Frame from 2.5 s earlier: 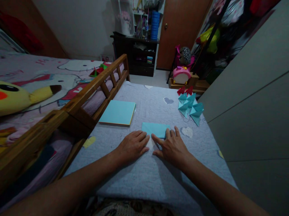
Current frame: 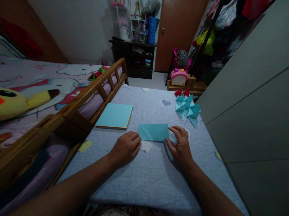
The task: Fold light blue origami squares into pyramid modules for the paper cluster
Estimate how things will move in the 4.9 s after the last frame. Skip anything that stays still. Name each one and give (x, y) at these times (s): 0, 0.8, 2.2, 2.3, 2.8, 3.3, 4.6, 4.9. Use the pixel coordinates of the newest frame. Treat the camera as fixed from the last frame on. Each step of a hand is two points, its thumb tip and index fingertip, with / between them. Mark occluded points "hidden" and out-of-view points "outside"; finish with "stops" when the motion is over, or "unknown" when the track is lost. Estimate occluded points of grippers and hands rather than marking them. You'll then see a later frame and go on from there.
light blue origami sheet: (154, 133) (158, 130) (154, 142) (154, 142) (154, 135) stops
left hand: (140, 143)/(141, 144) (149, 140)/(153, 141) (144, 144)/(148, 142) (144, 145)/(148, 142) (144, 139)/(143, 124) (144, 136)/(145, 128) (145, 143)/(152, 138) (145, 143)/(151, 137)
right hand: (168, 138)/(167, 129) (169, 149)/(163, 142) (169, 150)/(161, 147) (169, 150)/(161, 147) (167, 138)/(168, 129) (167, 139)/(164, 141) (166, 138)/(164, 136) (166, 138)/(164, 136)

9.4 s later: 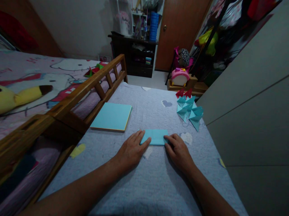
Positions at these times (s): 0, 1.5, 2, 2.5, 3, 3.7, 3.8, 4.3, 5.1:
left hand: (140, 146)/(150, 139) (151, 161)/(154, 142) (149, 161)/(153, 142) (138, 161)/(143, 146) (136, 159)/(139, 146) (133, 155)/(136, 147) (133, 155)/(136, 147) (145, 161)/(150, 148) (137, 155)/(139, 148)
right hand: (166, 143)/(163, 138) (161, 149)/(159, 138) (156, 154)/(155, 140) (151, 162)/(149, 143) (151, 165)/(149, 145) (172, 163)/(169, 145) (172, 162)/(170, 145) (156, 161)/(154, 145) (175, 153)/(171, 144)

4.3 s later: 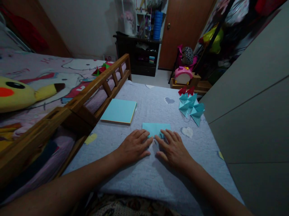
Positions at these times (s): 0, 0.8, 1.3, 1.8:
left hand: (148, 151)/(152, 140) (141, 145)/(143, 139) (149, 137)/(151, 122) (151, 137)/(155, 123)
right hand: (158, 151)/(156, 137) (175, 145)/(173, 138) (170, 135)/(172, 122) (169, 136)/(171, 138)

